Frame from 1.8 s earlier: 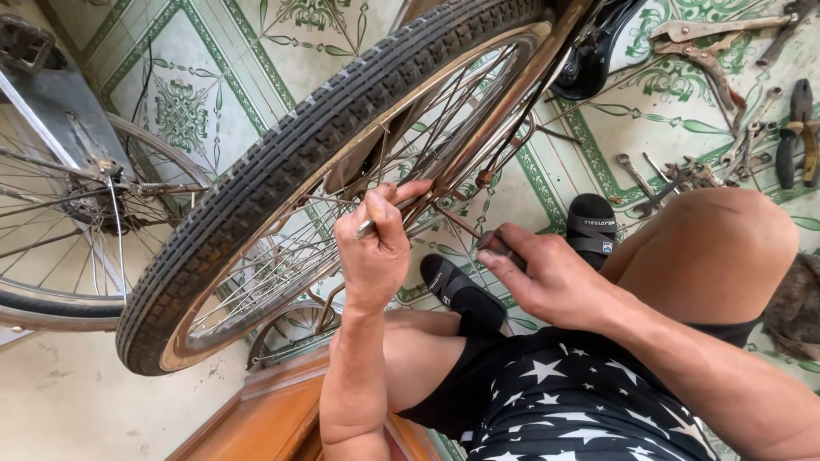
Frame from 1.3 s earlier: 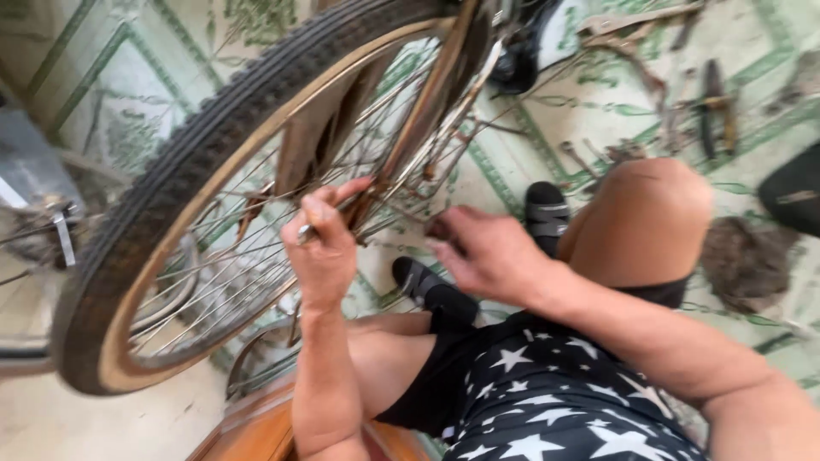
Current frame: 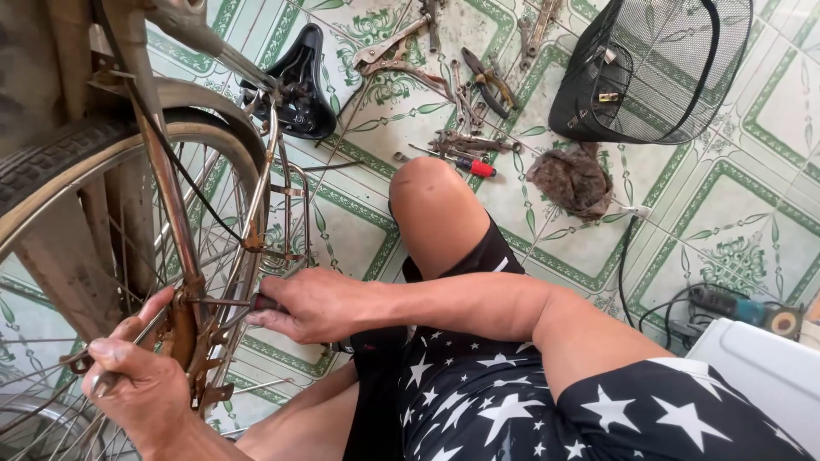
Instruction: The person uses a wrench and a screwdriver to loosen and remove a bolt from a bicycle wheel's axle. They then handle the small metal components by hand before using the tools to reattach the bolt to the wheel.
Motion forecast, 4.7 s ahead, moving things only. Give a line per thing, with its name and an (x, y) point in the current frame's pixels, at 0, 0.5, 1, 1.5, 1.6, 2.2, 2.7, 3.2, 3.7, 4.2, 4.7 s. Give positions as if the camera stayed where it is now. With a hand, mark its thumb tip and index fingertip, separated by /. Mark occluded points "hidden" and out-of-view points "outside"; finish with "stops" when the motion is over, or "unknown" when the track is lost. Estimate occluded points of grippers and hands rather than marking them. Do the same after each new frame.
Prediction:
silver combination wrench: (138, 343) (142, 337) (135, 340) (145, 335) (139, 336) (82, 340) (96, 375) (138, 317) (101, 320) (108, 324) (124, 312)
screwdriver with dark red handle: (246, 302) (248, 304) (225, 309) (231, 300) (231, 301) (426, 191) stops
dark steel wrench: hidden hidden hidden hidden hidden hidden hidden (390, 82) (190, 235) (200, 232) (207, 227)
left hand: (102, 339)/(162, 341) (127, 329)/(157, 334) (119, 321)/(154, 308) (135, 324)/(154, 296) (132, 325)/(152, 297) (57, 360)/(96, 383) (72, 406)/(95, 389) (114, 323)/(154, 295) (81, 326)/(121, 282) (85, 331)/(125, 286) (92, 319)/(140, 281)
right hand: (257, 327)/(272, 306) (247, 315)/(265, 320) (247, 304)/(265, 314) (255, 298)/(270, 305) (259, 294)/(274, 300) (420, 204)/(427, 194) (468, 114)/(477, 101) (398, 105)/(396, 95) (206, 236)/(198, 223) (210, 232)/(200, 215) (212, 231)/(214, 215)

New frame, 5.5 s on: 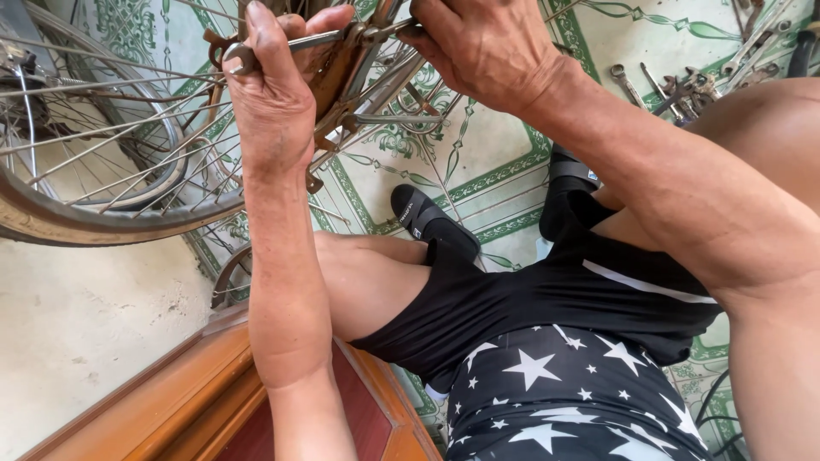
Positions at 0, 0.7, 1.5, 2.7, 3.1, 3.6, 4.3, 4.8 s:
silver combination wrench: (295, 45) (300, 33) (285, 37) (313, 34) (286, 46) (294, 42) (290, 46) (293, 55)
dark steel wrench: (407, 26) (409, 17) (398, 4) hidden (305, 79) (329, 95) (417, 64) (366, 8)
small rusty bolt: (368, 35) (370, 24) (355, 22) hidden (338, 30) (366, 25) (371, 40) (352, 34)
left hand: (264, 17)/(304, 37) (273, 3)/(319, 16) (262, 1)/(307, 44) (296, 15)/(339, 41) (259, 17)/(329, 23) (267, 6)/(324, 47) (260, 18)/(304, 67) (279, 27)/(318, 68)
right hand: (421, 35)/(429, 15) (416, 29)/(433, 11) (407, 19)/outside (310, 15)/(330, 14) (300, 128)/(282, 86) (301, 131)/(319, 106) (415, 76)/(418, 59) (367, 20)/outside

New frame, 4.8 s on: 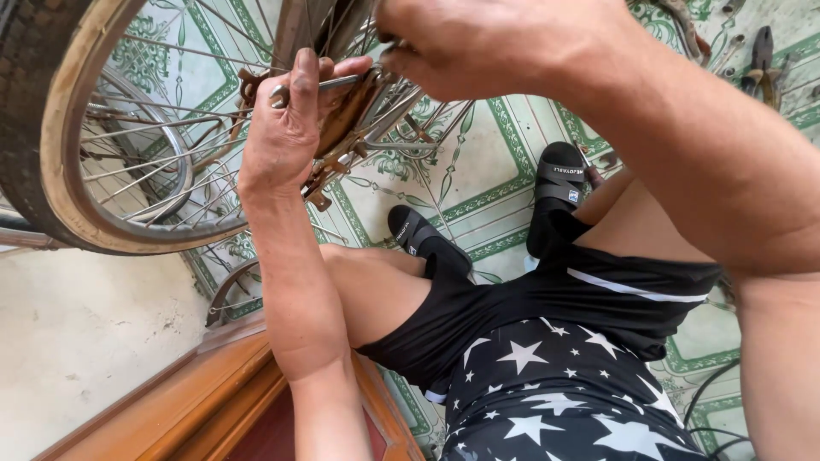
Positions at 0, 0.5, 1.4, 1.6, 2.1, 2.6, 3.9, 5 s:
dark steel wrench: (392, 51) (362, 113) (380, 51) (336, 98) (401, 106) (388, 50) (375, 43) (389, 55)
left hand: (315, 63)/(341, 97) (303, 46)/(330, 94) (303, 59)/(352, 71) (298, 52)/(335, 63) (289, 51)/(333, 84) (304, 63)/(359, 64) (301, 44)/(343, 65) (302, 47)/(354, 55)
right hand: (393, 61)/(410, 40) (351, 168)/(350, 146) (372, 44)/(390, 37) (330, 112)/(355, 101) (399, 135)/(392, 124) (378, 58)/(401, 43) (371, 47)/(374, 27) (396, 60)/(413, 49)

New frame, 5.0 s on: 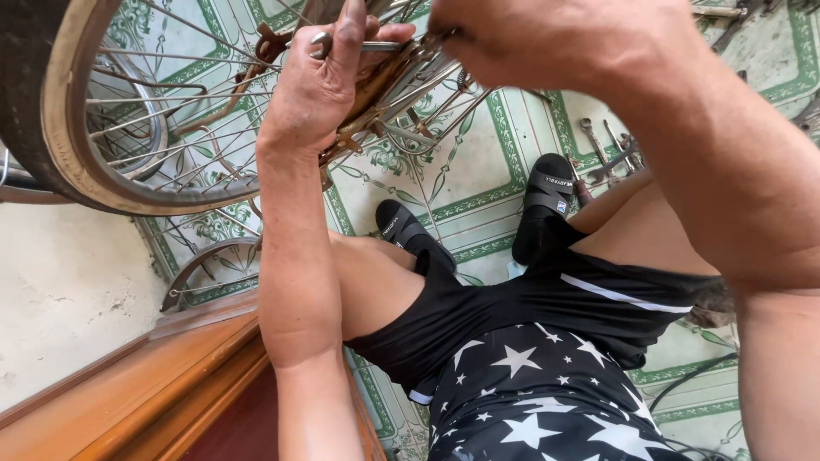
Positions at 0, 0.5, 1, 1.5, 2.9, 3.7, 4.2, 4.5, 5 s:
silver combination wrench: (365, 46) (361, 40) (358, 46) (358, 49) (355, 66) (352, 72) (348, 63) (373, 101) hidden
dark steel wrench: (438, 36) (393, 87) (458, 68) hidden hidden hidden hidden hidden hidden
small rusty bolt: (425, 46) (422, 45) (420, 57) hidden (411, 61) (439, 68) (445, 61) (608, 10) (656, 113)
left hand: (359, 13)/(397, 34) (354, 11)/(381, 42) (354, 20)/(383, 47) (349, 18)/(380, 52) (385, 59)/(405, 45) (386, 64)/(401, 46) (368, 70)/(369, 56) (379, 113)/(391, 89) (455, 213)/(456, 211)
right hand: (446, 42)/(462, 34) (381, 122)/(380, 100) (473, 70)/(467, 58) (461, 25)/(465, 24) (416, 66)/(409, 86) (449, 76)/(449, 71) (455, 74)/(450, 64) (625, 13)/(610, 10) outside

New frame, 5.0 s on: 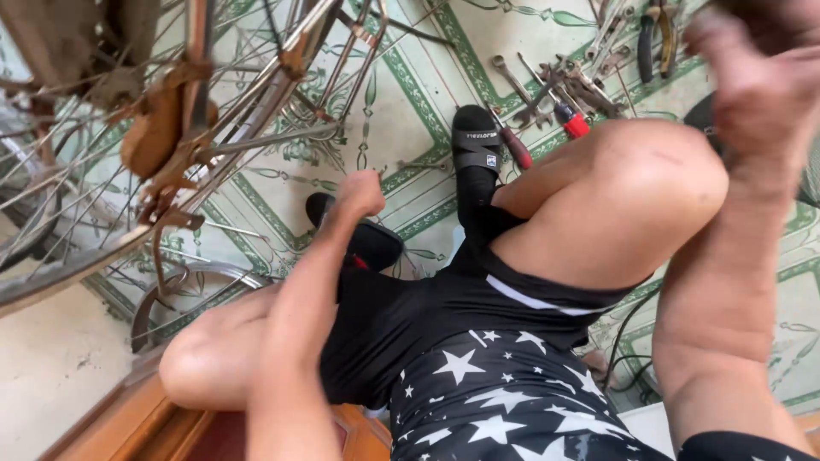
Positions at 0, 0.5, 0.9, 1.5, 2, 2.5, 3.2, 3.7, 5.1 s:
small rusty bolt: (490, 69) (574, 97) (567, 104) (700, 91) (429, 201) (422, 207) (423, 205) stops
small metal nut: hidden hidden hidden (465, 128) (411, 204) (412, 206) (414, 204) stops
left hand: (372, 195)/(375, 190) (430, 128)/(429, 104) (449, 110)/(462, 93) (458, 134)/(445, 96) (397, 214)/(374, 171) (401, 217)/(374, 175) (407, 217)/(374, 177) stops
right hand: (692, 25)/(704, 10) (574, 98)/(575, 91) (569, 113)/(569, 103) (724, 97)/(734, 90) (448, 211)/(444, 194) (440, 220)/(434, 202) (446, 219)/(438, 202) stops

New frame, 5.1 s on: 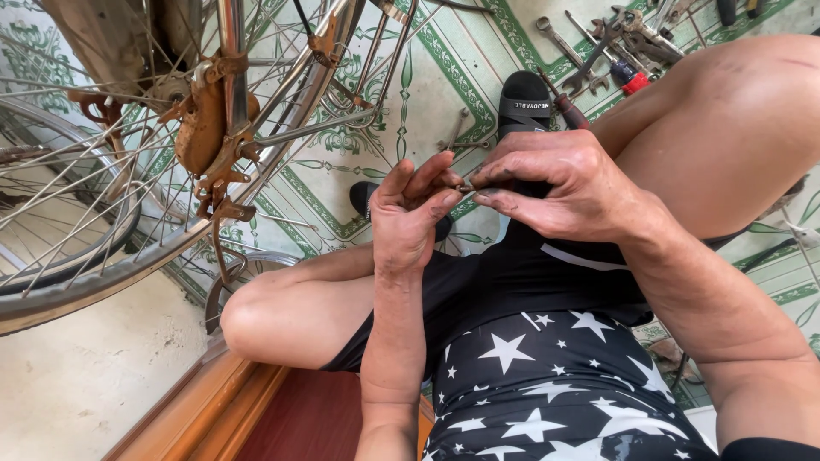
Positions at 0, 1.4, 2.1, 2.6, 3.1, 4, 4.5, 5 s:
small rusty bolt: (465, 187) (449, 184) (423, 183) hidden hidden hidden hidden (492, 182)
small metal nut: (457, 187) (436, 181) (395, 177) hidden hidden hidden hidden hidden
left hand: (448, 203)/(411, 162) (428, 194)/(403, 161) (386, 191)/(369, 162) (361, 212)/(356, 161) (402, 203)/(394, 169) (378, 201)/(381, 185) (391, 195)/(399, 178) (485, 202)/(484, 148)
right hand: (486, 201)/(481, 180) (471, 208)/(480, 183) (465, 221)/(470, 194) (468, 212)/(473, 188) (465, 214)/(477, 193) (475, 232)/(493, 211) (485, 218)/(493, 202) (506, 184)/(498, 182)

